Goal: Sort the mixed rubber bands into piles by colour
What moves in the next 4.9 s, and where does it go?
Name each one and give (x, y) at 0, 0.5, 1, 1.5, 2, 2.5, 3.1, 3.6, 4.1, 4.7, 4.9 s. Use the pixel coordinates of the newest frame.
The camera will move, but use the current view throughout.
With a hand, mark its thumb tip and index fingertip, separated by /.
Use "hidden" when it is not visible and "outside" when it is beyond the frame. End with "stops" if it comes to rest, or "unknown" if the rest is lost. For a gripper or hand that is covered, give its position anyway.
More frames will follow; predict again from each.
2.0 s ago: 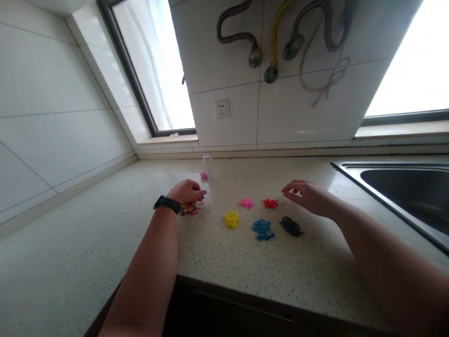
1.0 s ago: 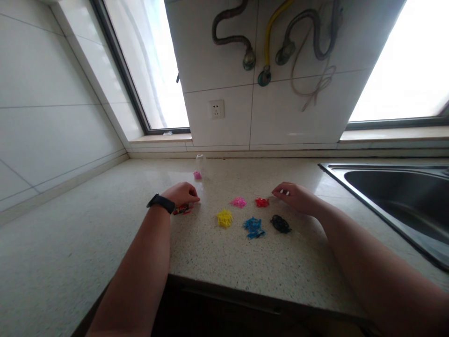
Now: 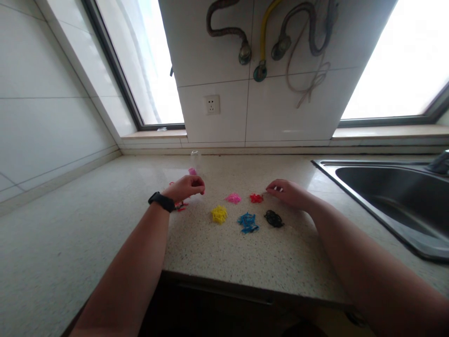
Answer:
pink rubber band: (203, 196) (212, 193) (224, 196) (224, 198) (227, 197) (227, 199) hidden hidden hidden hidden hidden
left hand: (206, 189)/(204, 191) (211, 187)/(210, 187) (222, 194)/(221, 193) (222, 197)/(223, 194) (226, 196)/(227, 195) (226, 199)/(227, 198) (219, 189)/(219, 191) (196, 172)/(197, 177) (189, 169)/(192, 175) stops
right hand: (268, 190)/(267, 192) (268, 191)/(266, 192) (268, 191)/(266, 192) (267, 192)/(266, 193) (266, 193)/(265, 194) (266, 194)/(265, 194) (267, 194)/(265, 194) (267, 194)/(265, 193) (225, 198)/(222, 198) (184, 207)/(188, 205) (184, 206)/(188, 205)

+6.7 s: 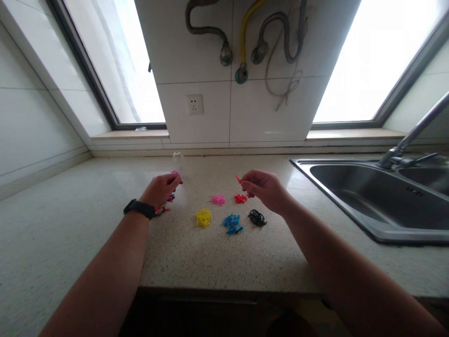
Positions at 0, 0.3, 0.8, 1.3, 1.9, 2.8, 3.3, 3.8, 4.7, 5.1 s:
red rubber band: (238, 178) (237, 179) (236, 184) (239, 185) (245, 194) (246, 196) (245, 196) (244, 195) hidden hidden
right hand: (241, 184)/(242, 185) (241, 182)/(242, 184) (242, 182)/(241, 185) (243, 181)/(242, 185) (249, 190)/(248, 192) (250, 194)/(248, 195) (247, 194)/(246, 194) (248, 194)/(246, 195) (255, 189)/(252, 189) (255, 190)/(252, 190)

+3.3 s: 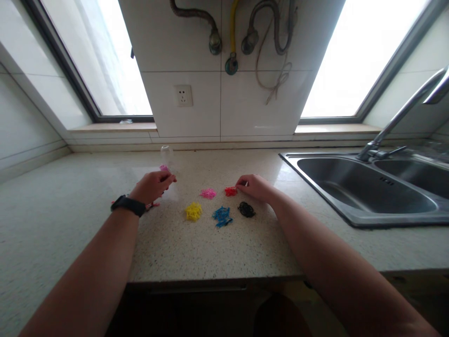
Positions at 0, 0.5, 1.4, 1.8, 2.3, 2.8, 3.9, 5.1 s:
left hand: (175, 177)/(175, 183) (174, 178)/(175, 183) (175, 178)/(175, 183) (176, 179)/(176, 184) (150, 170)/(152, 173) (151, 176)/(151, 182) (156, 183)/(157, 181) (156, 178)/(157, 178)

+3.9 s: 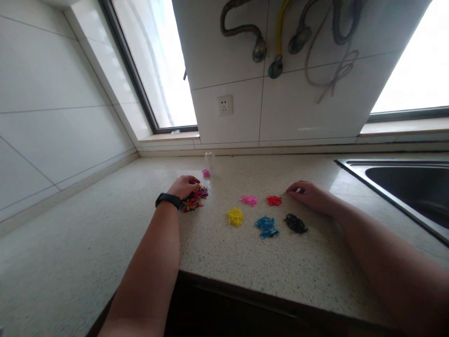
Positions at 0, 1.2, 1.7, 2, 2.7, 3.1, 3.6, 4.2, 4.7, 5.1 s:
yellow rubber band: hidden hidden (203, 183) (214, 183) (228, 190) (231, 199) (233, 203) stops
left hand: (200, 186)/(200, 184) (200, 181)/(200, 182) (205, 180)/(205, 180) (215, 181)/(216, 179) (230, 183)/(232, 180) (231, 191)/(233, 182) (231, 197)/(234, 185) stops

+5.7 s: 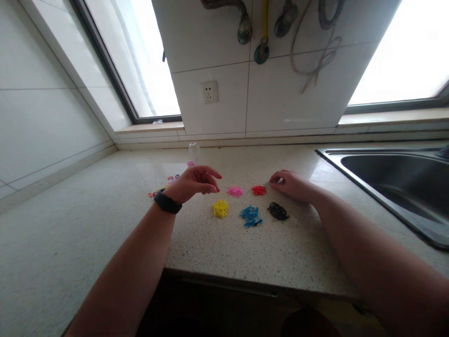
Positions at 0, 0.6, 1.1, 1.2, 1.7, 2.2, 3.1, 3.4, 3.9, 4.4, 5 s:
left hand: (217, 191)/(220, 179) (217, 193)/(221, 180) (217, 194)/(221, 181) (218, 194)/(222, 181) (223, 196)/(227, 187) (225, 195)/(228, 189) (225, 198)/(226, 195) (226, 197)/(227, 194) (225, 196)/(224, 194) (222, 212)/(224, 199) (222, 206)/(224, 198)

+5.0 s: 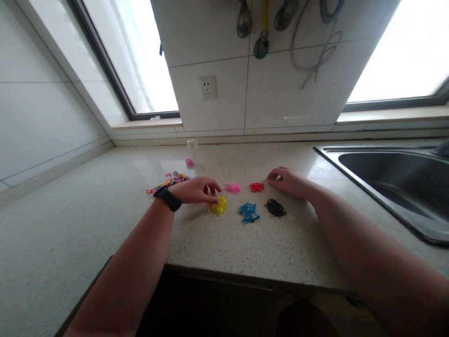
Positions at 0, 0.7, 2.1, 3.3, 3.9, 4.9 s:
orange-red rubber band: hidden hidden hidden hidden (261, 167) (253, 183)
left hand: (219, 203)/(222, 194) (208, 209)/(212, 196) (181, 155)/(184, 162) (177, 155)/(181, 163) (187, 160)/(187, 167) (191, 162)/(190, 169)

